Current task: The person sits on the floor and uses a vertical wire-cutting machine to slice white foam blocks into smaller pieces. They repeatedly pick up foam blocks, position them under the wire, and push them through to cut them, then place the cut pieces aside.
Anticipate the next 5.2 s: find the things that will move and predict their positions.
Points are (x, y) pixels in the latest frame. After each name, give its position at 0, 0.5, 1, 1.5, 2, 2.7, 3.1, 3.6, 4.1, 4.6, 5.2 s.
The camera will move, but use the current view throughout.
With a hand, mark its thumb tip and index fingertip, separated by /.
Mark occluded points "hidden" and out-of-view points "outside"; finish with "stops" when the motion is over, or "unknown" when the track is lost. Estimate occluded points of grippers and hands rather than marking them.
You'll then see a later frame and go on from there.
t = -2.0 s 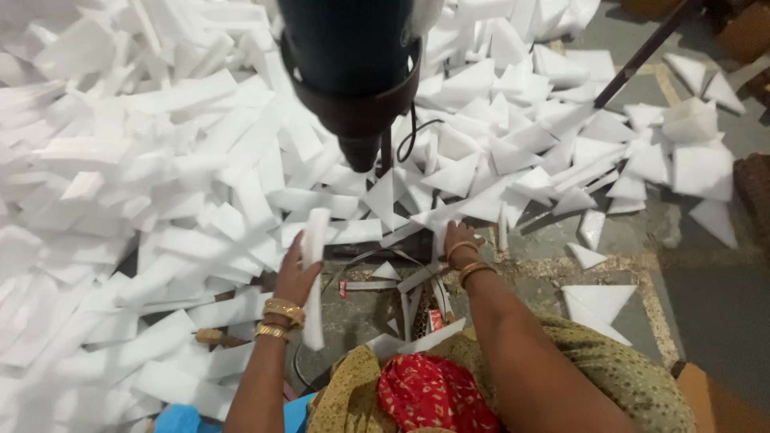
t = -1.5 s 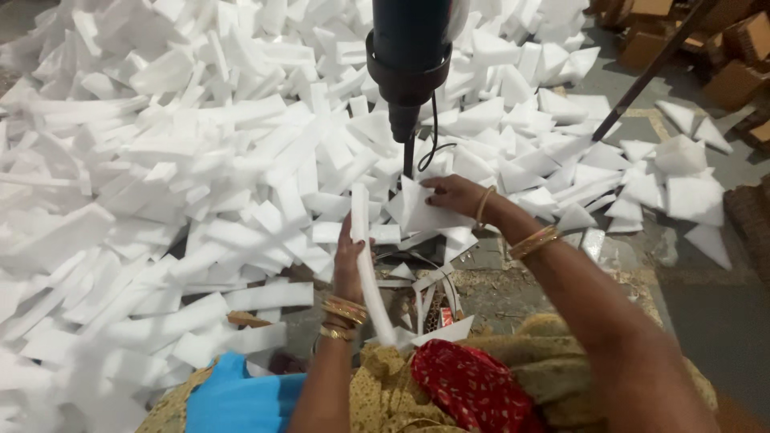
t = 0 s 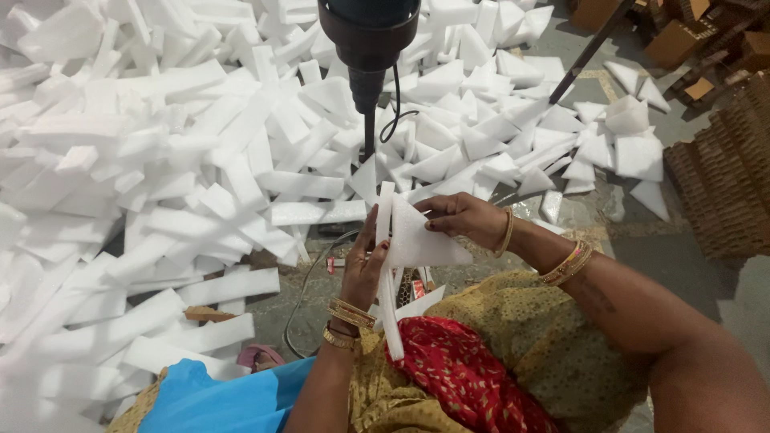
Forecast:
long white foam strip: (385, 272) (370, 257) (375, 257) (378, 260) (381, 254) (373, 251) (374, 256) (361, 270) (355, 286) (349, 301) (356, 308)
white foam triangle: (421, 241) (433, 185) (461, 167) (484, 160) (478, 166) (477, 155) (483, 169) (610, 270) stops
white foam triangle: (535, 183) (535, 183) (535, 183) (535, 183) (535, 183) (535, 183) (535, 183) (535, 183) (535, 183) (545, 189) (559, 198)
left hand: (385, 246)/(375, 206) (365, 227)/(348, 198) (369, 228)/(359, 205) (373, 232)/(368, 212) (375, 223)/(369, 205) (367, 223)/(360, 205) (365, 229)/(361, 212) (356, 242)/(352, 229) (350, 258)/(360, 262) (345, 275)/(347, 276) (354, 279)/(352, 275)
right hand: (429, 226)/(409, 215) (455, 183)/(447, 166) (490, 161)/(487, 144) (503, 169)/(500, 147) (497, 168)/(496, 153) (507, 173)/(506, 168) (506, 174)/(502, 166) (618, 252)/(618, 249) (568, 213)/(552, 200) (549, 182)/(531, 157) (515, 220)/(515, 194)

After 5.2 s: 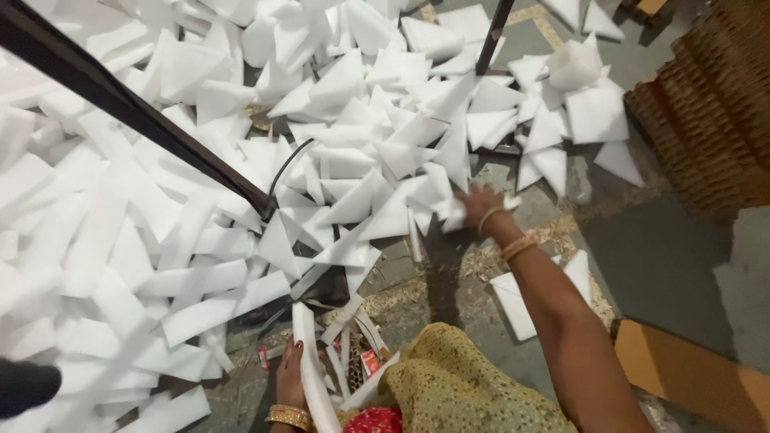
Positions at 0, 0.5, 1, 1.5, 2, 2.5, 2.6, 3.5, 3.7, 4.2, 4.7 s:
long white foam strip: (310, 375) (317, 369) (295, 393) outside outside outside outside (250, 330) (261, 366) outside outside
white foam triangle: (457, 214) (408, 297) (371, 310) (333, 351) (328, 360) (319, 373) (319, 372) (290, 269) (279, 298) (314, 386) (323, 387)
white foam triangle: (503, 202) (460, 211) stops
left hand: (299, 346)/(298, 334) (301, 337)/(301, 318) (273, 360)/(243, 323) (284, 403)/(236, 355) (292, 394)/(240, 351) (287, 401)/(237, 356) (285, 404)/(235, 359) (189, 283)/(154, 229) (154, 309)/(162, 243) outside/(202, 376) (259, 420)/(235, 364)
right hand: (462, 225)/(455, 192) (419, 306)/(403, 287) (360, 284)/(356, 249) (307, 333)/(298, 300) (303, 341)/(290, 307) (297, 350)/(274, 317) (299, 349)/(274, 318) (236, 213)/(216, 189) (235, 249)/(207, 208) (283, 354)/(251, 320) (297, 360)/(266, 326)

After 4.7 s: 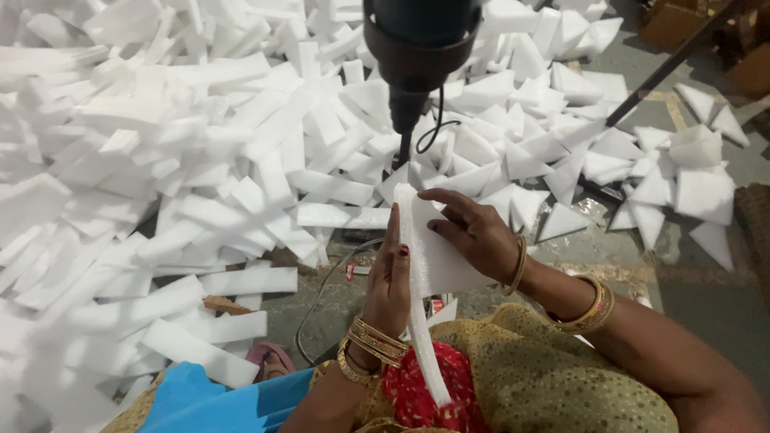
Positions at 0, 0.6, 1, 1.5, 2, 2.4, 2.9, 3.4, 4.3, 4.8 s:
long white foam strip: (415, 298) (381, 267) (367, 275) (373, 276) (401, 284) (405, 299) (407, 298) (398, 233) (412, 286) (412, 312)
white foam triangle: (445, 255) (425, 264) (405, 293) (405, 299) (439, 300) (446, 315) (445, 312) (434, 261) (449, 305) (444, 331)
white foam triangle: hidden (552, 278) (552, 278) (495, 254) (479, 362) outside (399, 406) (406, 246) hidden hidden
left hand: (404, 246)/(397, 206) (362, 238)/(381, 229) (360, 249)/(359, 223) (370, 245)/(363, 217) (397, 251)/(385, 205) (397, 258)/(385, 212) (402, 256)/(389, 214) (385, 187)/(383, 156) (394, 239)/(389, 196) (401, 266)/(392, 220)
right hand: (435, 227)/(425, 192) (439, 289)/(434, 289) (504, 239)/(507, 223) (495, 265)/(500, 256) (463, 216)/(448, 188) (450, 230)/(436, 200) (447, 234)/(434, 200) (438, 184)/(424, 158) (452, 212)/(435, 184) (444, 241)/(427, 203)

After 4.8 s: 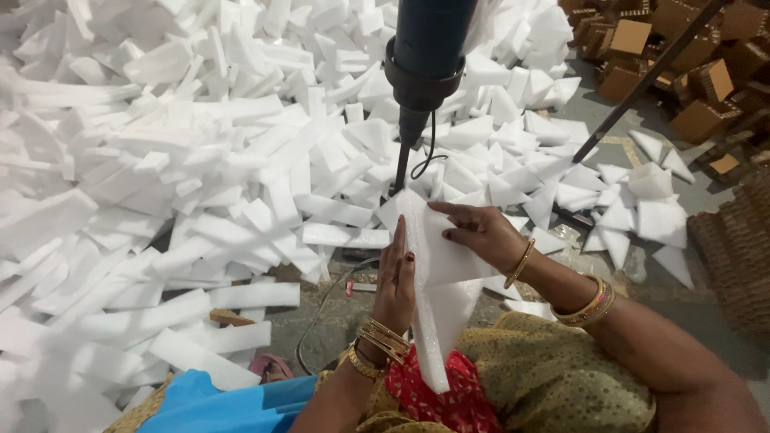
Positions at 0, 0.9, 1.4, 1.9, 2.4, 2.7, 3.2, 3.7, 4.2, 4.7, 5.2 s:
long white foam strip: (421, 295) (158, 195) hidden hidden hidden hidden hidden hidden hidden hidden hidden
white foam triangle: (449, 309) (174, 174) hidden hidden hidden hidden hidden hidden hidden hidden hidden
white foam triangle: (450, 253) (130, 160) hidden hidden hidden hidden hidden hidden hidden hidden hidden
long white foam strip: (345, 237) (345, 237) (345, 237) (345, 237) (345, 237) (356, 238) (382, 242) (409, 259) (416, 273) (422, 276) (411, 249)
white foam triangle: (500, 286) (500, 286) (500, 286) (500, 286) (500, 286) (494, 280) (491, 284) (460, 238) (440, 253) (441, 254) (430, 234)
left hand: (411, 254)/(402, 218) (170, 235)/(174, 222) (210, 238)/(180, 236) (327, 278)/(316, 274) (320, 263)/(322, 274) (321, 256)/(324, 266) (348, 261)/(347, 259) (394, 262)/(387, 234) (407, 259)/(400, 233) (411, 265)/(399, 233) (387, 240)/(391, 219)
right hand: (445, 235)/(430, 204) (407, 217)/(398, 206) (431, 247)/(419, 237) (506, 263)/(507, 254) (499, 310)/(505, 286) (498, 323)/(490, 293) (492, 317)/(495, 305) (477, 256)/(463, 236) (448, 264)/(435, 233) (446, 266)/(433, 237) (432, 247)/(420, 219)

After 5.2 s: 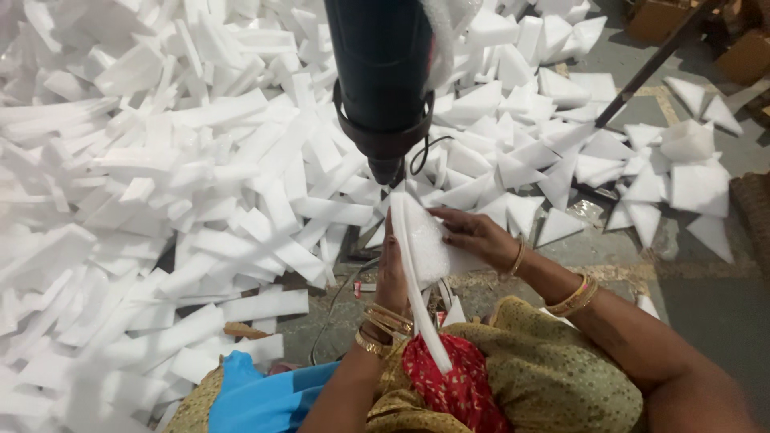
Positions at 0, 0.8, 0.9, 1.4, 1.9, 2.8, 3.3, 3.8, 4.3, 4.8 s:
long white foam strip: (411, 283) (397, 299) (395, 312) (386, 331) (403, 288) (463, 272) (466, 267) (436, 277) (398, 313) (377, 358)
white foam triangle: (436, 245) (431, 246) (428, 256) (419, 277) (426, 294) (446, 313) (447, 312) (436, 315) (435, 324) (425, 360)
white foam triangle: hidden hidden hidden hidden hidden (569, 280) (569, 280) (538, 278) (469, 266) (375, 342)
small white foam block: (585, 288) (585, 288) (585, 288) (585, 288) (585, 288) (585, 288) (560, 285) (552, 290) stops
left hand: (393, 236)/(396, 209) (385, 231)/(383, 198) (387, 241)/(382, 208) (384, 256)/(375, 222) (370, 254)/(391, 248) (398, 276)/(402, 269) (401, 275)/(404, 267) (390, 275)/(391, 264) (397, 266)/(389, 239) (407, 282)/(386, 243)
right hand: (443, 238)/(428, 207) (439, 232)/(422, 196) (440, 243)/(422, 206) (430, 255)/(410, 221) (427, 294)/(418, 293) (569, 324)/(591, 308) (540, 320)/(537, 299) (531, 308)/(531, 295) (502, 251)/(481, 232) (443, 271)/(426, 233)

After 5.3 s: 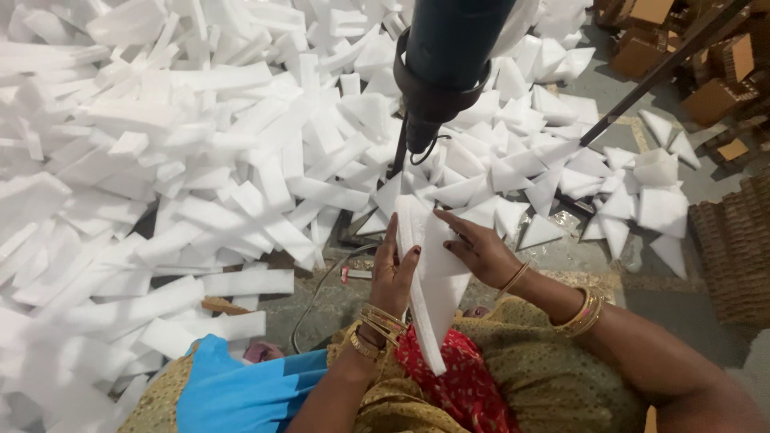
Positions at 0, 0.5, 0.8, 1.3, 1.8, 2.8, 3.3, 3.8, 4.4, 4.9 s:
white foam triangle: (617, 328) (617, 328) (617, 328) (617, 328) (617, 328) (617, 328) (617, 328) (617, 328) (621, 312) (602, 263)
long white foam strip: (414, 286) (408, 254) (404, 199) (410, 263) (411, 279) (224, 221) hidden hidden hidden hidden
white foam triangle: (443, 301) (442, 269) (440, 218) (442, 277) (440, 292) (244, 263) hidden hidden hidden hidden
white foam triangle: (443, 247) (436, 195) (435, 156) (444, 206) (443, 243) (261, 210) hidden hidden hidden hidden
long white foam strip: (248, 283) (248, 283) (248, 283) (248, 283) (248, 283) (248, 283) (248, 283) (248, 283) (278, 272) (286, 256)
white foam triangle: (587, 320) (587, 320) (587, 320) (587, 320) (587, 320) (587, 320) (587, 320) (558, 292) (542, 283) (542, 283)
white foam triangle: hidden hidden hidden hidden hidden hidden hidden (567, 318) (507, 305) (481, 249)
left hand: (416, 250)/(395, 215) (395, 210)/(392, 183) (386, 146)/(395, 125) (394, 210)/(390, 177) (392, 231)/(388, 198) (204, 261)/(216, 229) (38, 318)/(11, 277) (266, 249)/(259, 241) (299, 264)/(275, 277) (311, 272)/(287, 268)
right hand: (449, 245)/(438, 209) (443, 214)/(433, 180) (438, 157)/(431, 136) (449, 214)/(436, 173) (443, 231)/(428, 190) (485, 236)/(484, 220) (549, 310)/(565, 307) (513, 291)/(533, 283) (604, 318)/(618, 341) (475, 283)/(496, 257)

